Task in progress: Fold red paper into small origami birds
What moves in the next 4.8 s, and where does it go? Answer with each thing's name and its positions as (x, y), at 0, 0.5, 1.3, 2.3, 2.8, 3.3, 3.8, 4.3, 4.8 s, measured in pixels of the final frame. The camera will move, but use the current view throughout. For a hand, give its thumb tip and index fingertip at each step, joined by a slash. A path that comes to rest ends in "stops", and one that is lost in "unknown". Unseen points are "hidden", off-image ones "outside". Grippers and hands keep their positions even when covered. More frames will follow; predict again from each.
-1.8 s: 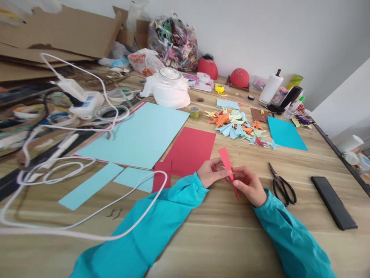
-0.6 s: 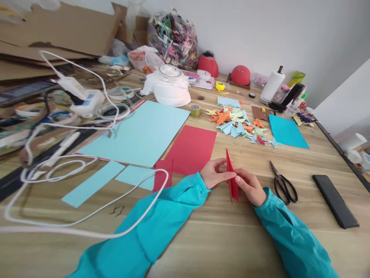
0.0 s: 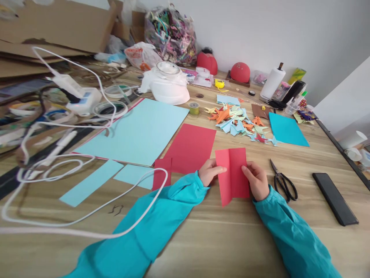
small red folding paper: (232, 175) (230, 172) (230, 171) (235, 186) (234, 188) (233, 190) stops
left hand: (229, 169)/(232, 166) (226, 161)/(227, 161) (224, 161)/(225, 162) (227, 168)/(229, 165) (229, 165)/(228, 163) stops
right hand: (242, 167)/(240, 167) (242, 166)/(241, 167) (242, 165)/(242, 168) (242, 169)/(241, 165) (242, 169)/(241, 164) (242, 170)/(237, 166) (242, 175)/(233, 172) stops

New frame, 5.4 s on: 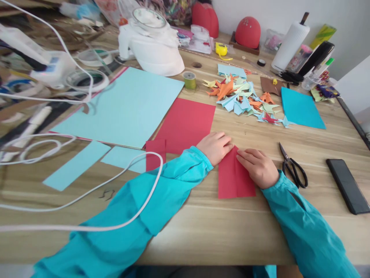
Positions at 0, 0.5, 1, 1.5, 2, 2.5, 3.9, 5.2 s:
left hand: (232, 148)/(231, 146) (232, 148)/(232, 146) (232, 148)/(231, 146) (231, 147)/(232, 144) (231, 147)/(231, 145) (232, 148)/(234, 146) (234, 157)/(234, 145) (238, 158)/(234, 149)
right hand: (244, 162)/(234, 157) (244, 162)/(234, 157) (244, 162)/(235, 157) (244, 162)/(235, 156) (244, 162)/(234, 157) (244, 162)/(234, 157) (245, 161)/(234, 158) (230, 174)/(240, 157)

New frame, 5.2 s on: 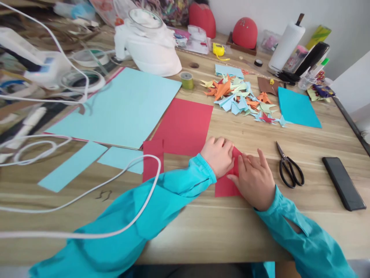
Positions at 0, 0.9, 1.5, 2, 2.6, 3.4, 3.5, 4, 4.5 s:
left hand: (235, 157)/(231, 149) (231, 154)/(232, 146) (231, 155)/(232, 147) (231, 154)/(232, 145) (231, 153)/(232, 147) (231, 154)/(237, 148) (230, 154)/(238, 148) (231, 151)/(235, 146) (224, 144)/(219, 137)
right hand: (227, 173)/(238, 157) (242, 163)/(234, 155) (241, 163)/(232, 155) (241, 163)/(231, 155) (247, 165)/(238, 164) (247, 156)/(238, 150) (249, 156)/(239, 150) (239, 160)/(233, 158) (237, 157)/(234, 152)

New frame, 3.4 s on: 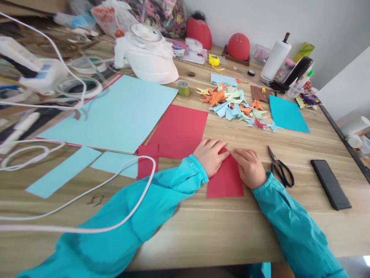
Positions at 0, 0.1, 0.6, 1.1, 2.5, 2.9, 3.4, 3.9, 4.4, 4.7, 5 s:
left hand: (225, 158)/(230, 152) (224, 158)/(232, 152) (225, 155)/(228, 150) (218, 149)/(213, 141) (224, 159)/(227, 155) stops
right hand: (240, 159)/(231, 153) (242, 159)/(232, 153) (232, 163)/(227, 161) (230, 161)/(227, 156) (233, 153)/(228, 146) (233, 153)/(227, 146) (233, 153)/(227, 146) (232, 153)/(228, 143) (232, 153)/(227, 145) (231, 153)/(227, 146) (229, 154)/(227, 146)

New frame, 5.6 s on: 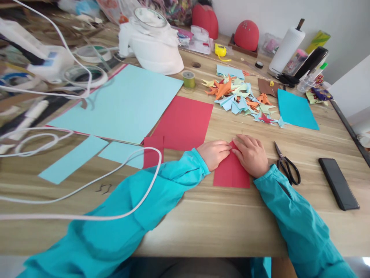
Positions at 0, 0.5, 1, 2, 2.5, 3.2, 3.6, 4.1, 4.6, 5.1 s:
left hand: (227, 154)/(231, 152) (227, 154)/(232, 152) (228, 154)/(232, 152) (229, 154)/(232, 154) (227, 155)/(231, 153) (226, 161)/(230, 155) (217, 164)/(223, 159) (217, 159)/(224, 154) (218, 148)/(220, 145) (233, 148)/(228, 147)
right hand: (234, 149)/(232, 140) (234, 149)/(233, 138) (234, 149)/(232, 141) (235, 149)/(231, 141) (234, 149)/(231, 141) (234, 149)/(231, 142) (235, 149)/(231, 142) (235, 148)/(232, 142) (236, 148)/(232, 142) (239, 147)/(236, 148)

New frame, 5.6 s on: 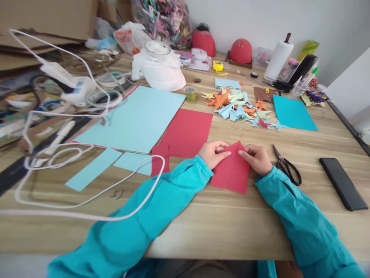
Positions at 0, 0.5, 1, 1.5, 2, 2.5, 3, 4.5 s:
small red folding paper: (232, 168) (234, 171) (235, 178) (232, 183) (233, 183) (232, 183) (232, 184) (235, 185)
left hand: (233, 154)/(229, 149) (235, 154)/(232, 151) (238, 155)/(235, 155) (238, 156)/(235, 158) (238, 156)/(236, 157) (236, 156)/(235, 158) (238, 154)/(235, 159) (234, 157)/(234, 162)
right hand: (238, 152)/(242, 158) (238, 152)/(241, 157) (237, 155)/(238, 159) (232, 160)/(237, 163) (233, 159)/(237, 163) (232, 161)/(236, 163) (231, 161)/(236, 164) (237, 153)/(240, 157)

